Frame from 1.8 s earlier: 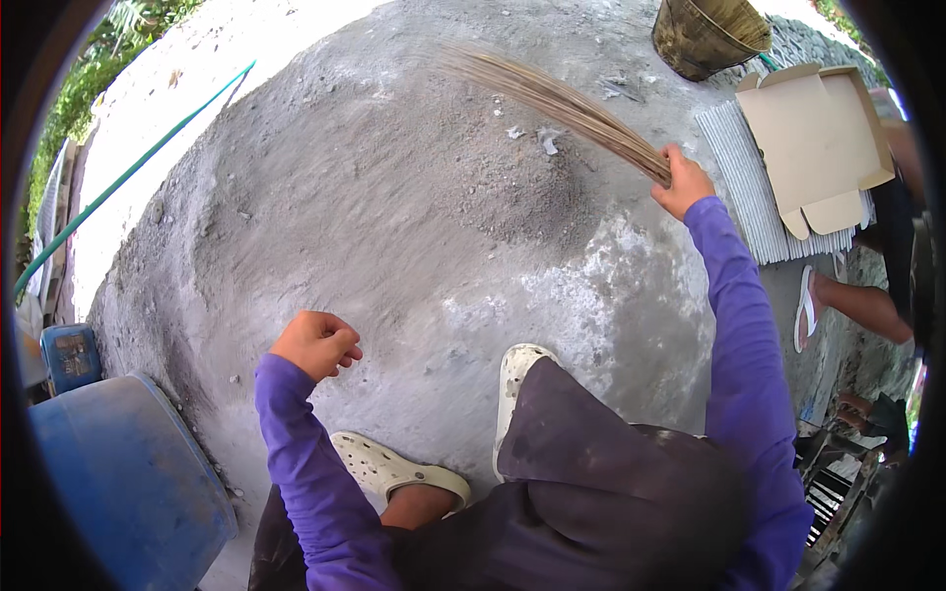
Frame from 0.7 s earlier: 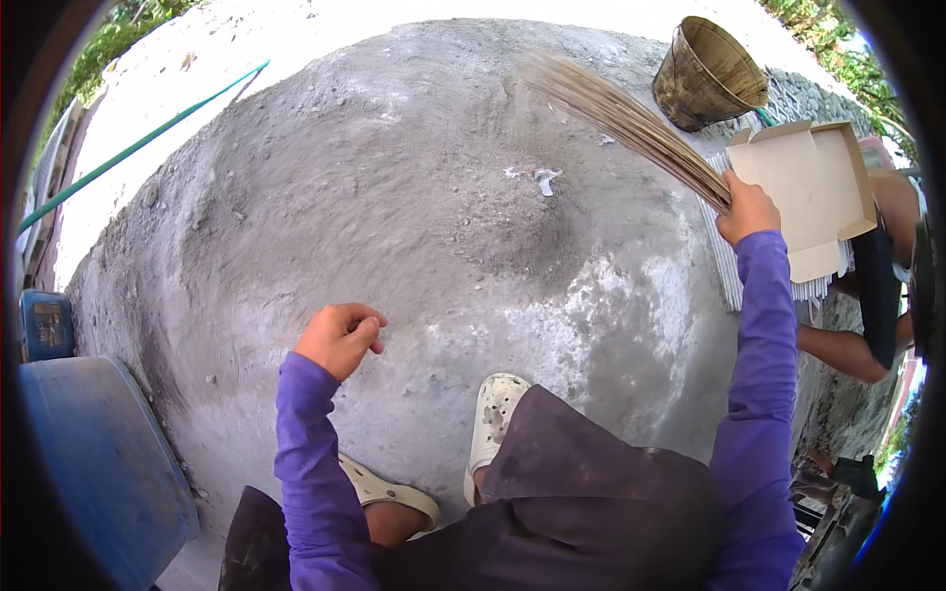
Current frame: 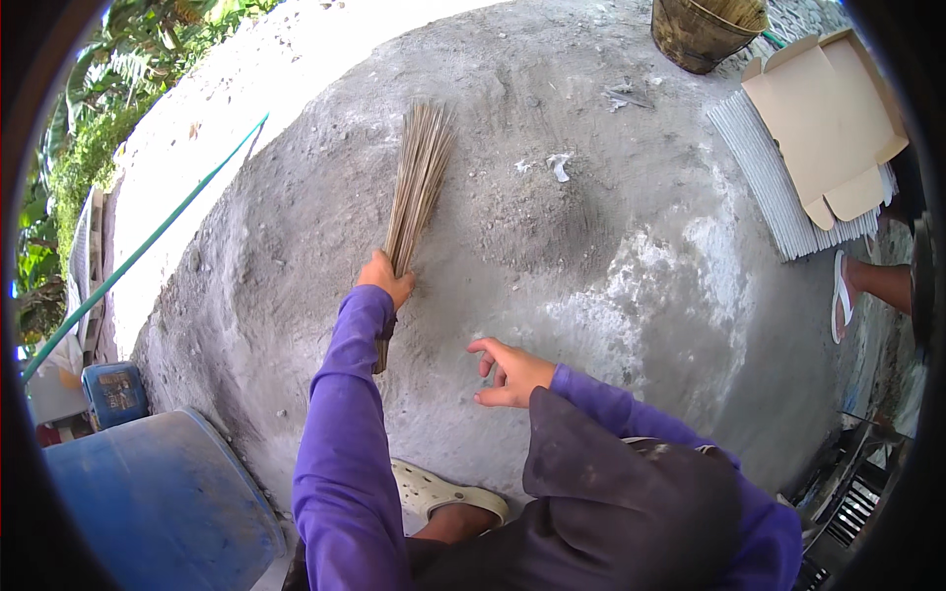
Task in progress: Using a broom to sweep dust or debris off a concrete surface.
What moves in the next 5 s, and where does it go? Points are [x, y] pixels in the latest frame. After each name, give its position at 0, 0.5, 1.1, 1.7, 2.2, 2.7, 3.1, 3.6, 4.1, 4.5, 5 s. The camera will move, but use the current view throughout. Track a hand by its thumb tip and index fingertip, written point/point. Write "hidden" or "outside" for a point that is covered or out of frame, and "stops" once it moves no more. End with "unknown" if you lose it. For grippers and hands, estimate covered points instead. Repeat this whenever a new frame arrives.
brown stick broom: [405, 229] [352, 249] [391, 303] [428, 331] [399, 298] [675, 284] [668, 315] [664, 322] [648, 308] [688, 206] [641, 123]
left hand: [400, 269]/[378, 263] [366, 298]/[365, 294] [428, 361]/[421, 356] [456, 376]/[449, 371] [471, 394]/[465, 372] [464, 379]/[469, 328] [475, 378]/[458, 322] [480, 382]/[455, 329] [505, 446]/[488, 420] [502, 438]/[485, 422] [522, 435]/[515, 416]
right hand: [478, 404]/[472, 353] [477, 412]/[468, 379] [470, 408]/[461, 382] [465, 409]/[456, 385] [468, 430]/[470, 376] [645, 325]/[655, 318] [662, 384]/[670, 361] [659, 399]/[690, 358] [710, 341]/[711, 317] [732, 267]/[740, 238] [682, 173]/[669, 127]

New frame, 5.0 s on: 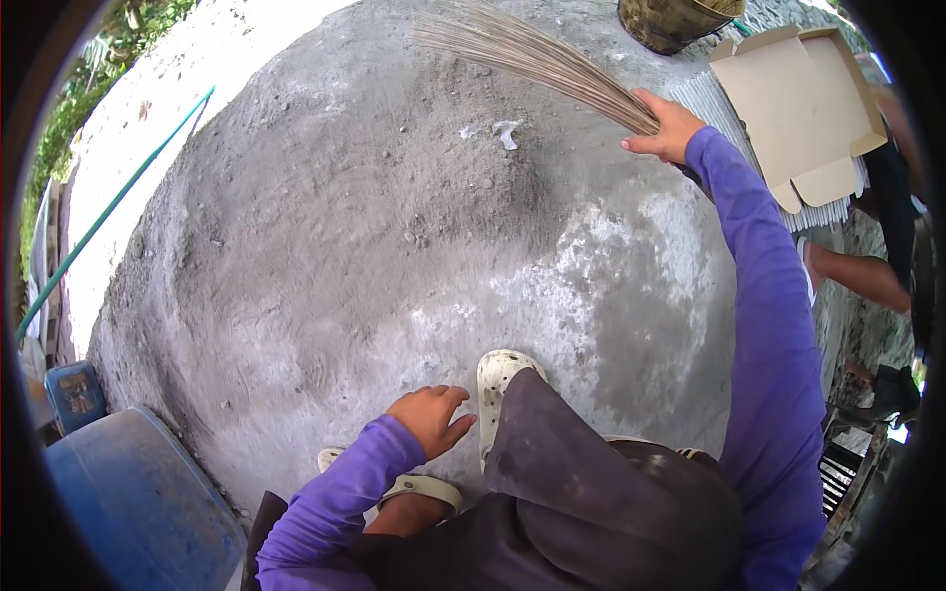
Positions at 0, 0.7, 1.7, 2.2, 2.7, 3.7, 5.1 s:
brown stick broom: [599, 92] [599, 2] [535, 100] [601, 82] [370, 276] [380, 209] [382, 206]
left hand: [470, 420]/[462, 400] [421, 329]/[421, 318] [515, 368]/[509, 361] [521, 359]/[515, 353] [429, 324]/[440, 297] [378, 318]/[357, 282] [337, 320]/[321, 274]
right hand: [640, 143]/[629, 98] [680, 32]/[654, 15] [604, 97]/[581, 86] [690, 78]/[665, 59] [446, 329]/[458, 285] [342, 277]/[346, 259] [323, 265]/[334, 248]

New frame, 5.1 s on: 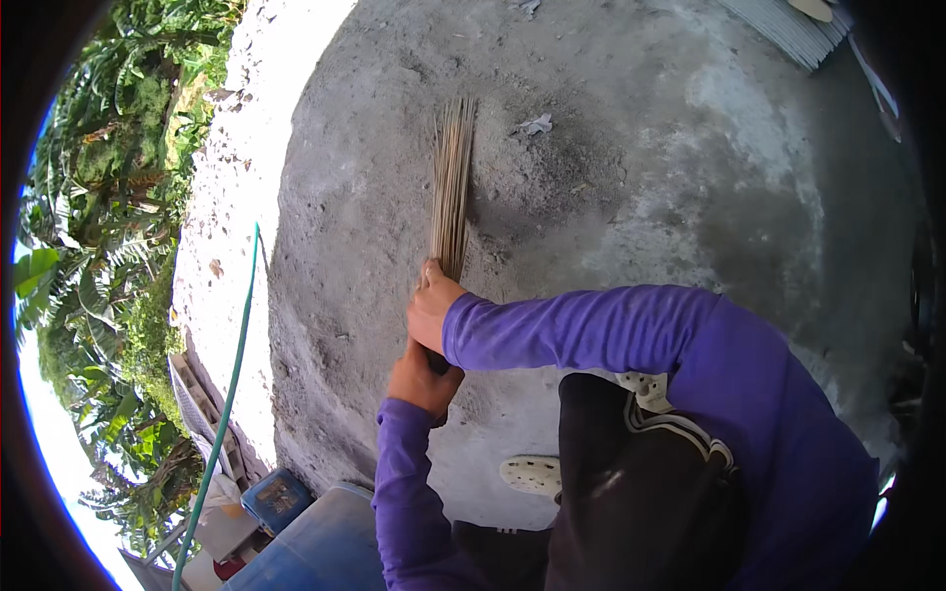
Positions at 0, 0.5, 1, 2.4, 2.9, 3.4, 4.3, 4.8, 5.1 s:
brown stick broom: [448, 248] [346, 314] [684, 139] [670, 185] [642, 213] [641, 221] [676, 202] [720, 163] [726, 164]
left hand: [459, 364]/[430, 332] [417, 434]/[373, 405] [543, 434]/[529, 399] [565, 420]/[558, 412] [560, 419]/[553, 413] [557, 425]/[551, 421] [561, 415]/[554, 413] stops
right hand: [427, 326]/[430, 305] [449, 445]/[432, 394] [674, 224]/[685, 205] [687, 268]/[692, 272] [666, 303]/[669, 300] [670, 311]/[674, 314] [722, 270]/[724, 269] [742, 259]/[743, 257] [734, 251]/[739, 251]

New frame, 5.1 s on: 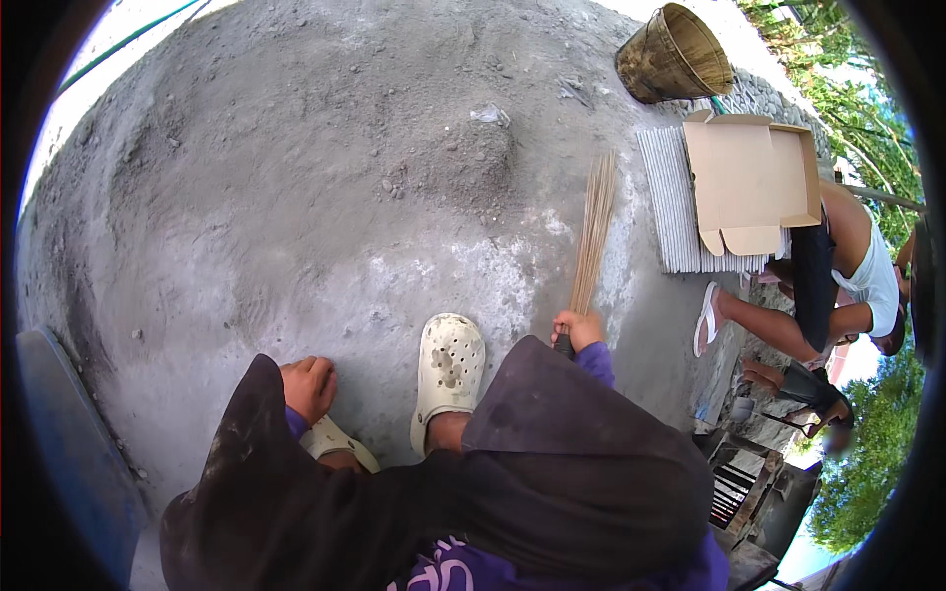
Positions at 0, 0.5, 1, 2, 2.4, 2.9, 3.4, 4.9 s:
brown stick broom: [588, 266] [610, 270] [584, 264] [572, 276] [613, 263] [638, 259] [586, 256] [389, 107]
left hand: [332, 377]/[328, 371] [326, 377]/[324, 372] [327, 373]/[326, 369] [325, 373]/[321, 369] [327, 374]/[323, 369] [325, 376]/[320, 372] [323, 373]/[319, 370] [336, 345]/[332, 293]
right hand: [555, 321]/[556, 324] [591, 324]/[594, 327] [581, 325]/[581, 328] [570, 321]/[571, 319] [579, 315]/[579, 319] [614, 299]/[617, 305] [577, 313]/[581, 309] [401, 262]/[401, 208]

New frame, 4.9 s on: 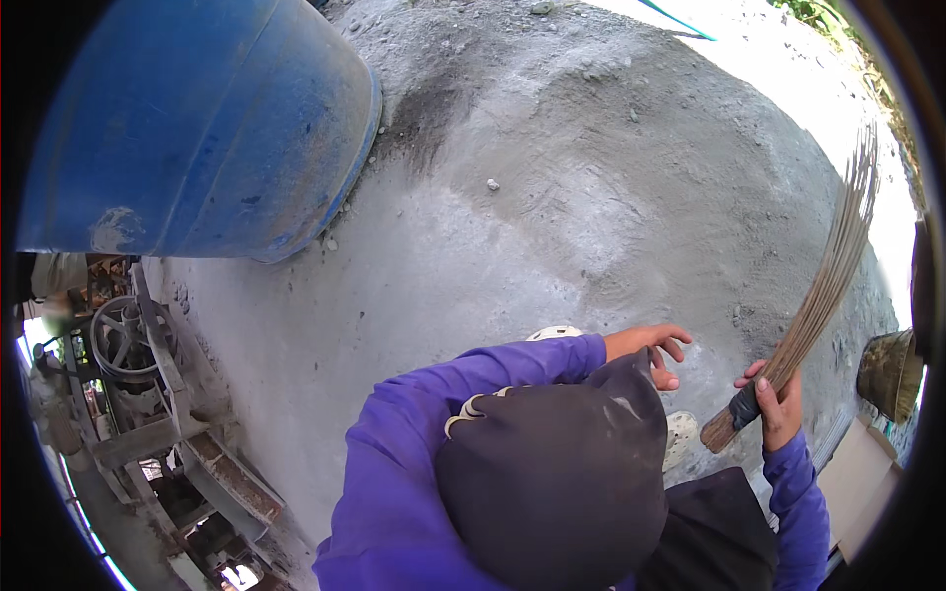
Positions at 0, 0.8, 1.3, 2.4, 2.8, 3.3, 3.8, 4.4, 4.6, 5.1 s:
brown stick broom: [820, 303] [346, 414] [374, 322] [475, 240] [549, 245] [530, 192] [431, 133] [490, 98] [438, 99] [442, 132]
left hand: [672, 378]/[683, 344] [419, 452]/[406, 447] [411, 327]/[411, 335] [521, 254]/[514, 264] [565, 326]/[554, 312] [537, 255]/[526, 250] [455, 162]/[437, 167] [514, 138]/[491, 144] [456, 118]/[429, 122] [444, 170]/[425, 170]
right hand: [764, 379]/[772, 349] [624, 392]/[615, 350] [642, 410]/[636, 367] [657, 416]/[655, 375] [661, 418]/[660, 379] [659, 424]/[656, 393] [669, 423]/[666, 392] [664, 421]/[662, 390] [656, 418]/[653, 387] [645, 413]/[642, 382]

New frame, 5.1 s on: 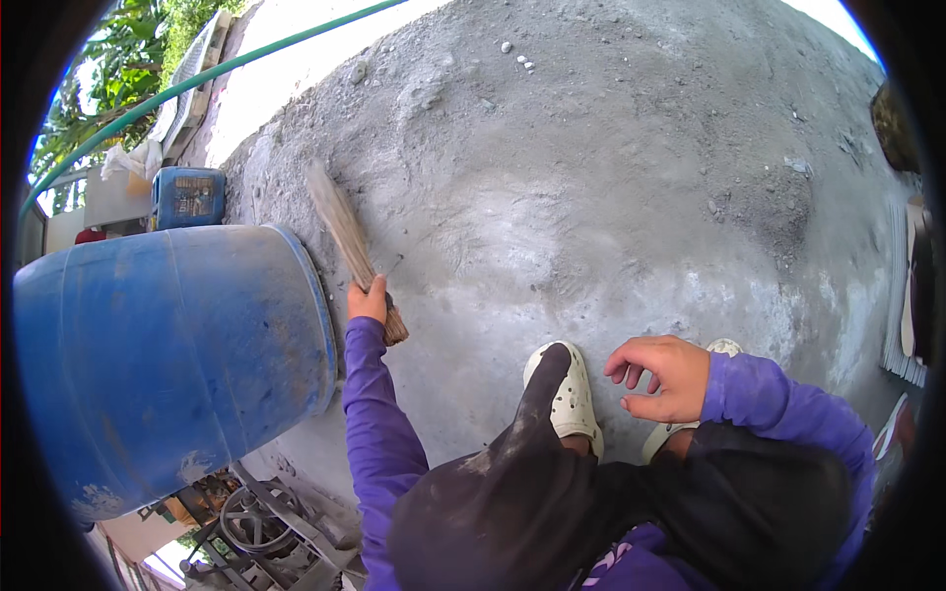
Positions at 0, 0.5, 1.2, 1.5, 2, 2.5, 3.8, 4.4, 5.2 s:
brown stick broom: [355, 254] [389, 230] [507, 210] [443, 181] [497, 167] [677, 237] [826, 221] [882, 308] [868, 294]
left hand: [376, 281]/[367, 289] [417, 268]/[396, 272] [511, 276]/[489, 276] [468, 209]/[459, 220] [512, 218]/[504, 224] [642, 304]/[618, 286] [636, 373]/[642, 323] [588, 346]/[588, 343] [585, 342]/[585, 342]
right hand: [631, 403]/[615, 373] [636, 416]/[619, 385] [637, 415]/[619, 382] [633, 412]/[617, 380] [646, 405]/[631, 372] [631, 419]/[616, 388] [797, 281]/[804, 270] [857, 350]/[861, 338] [855, 353]/[862, 340]

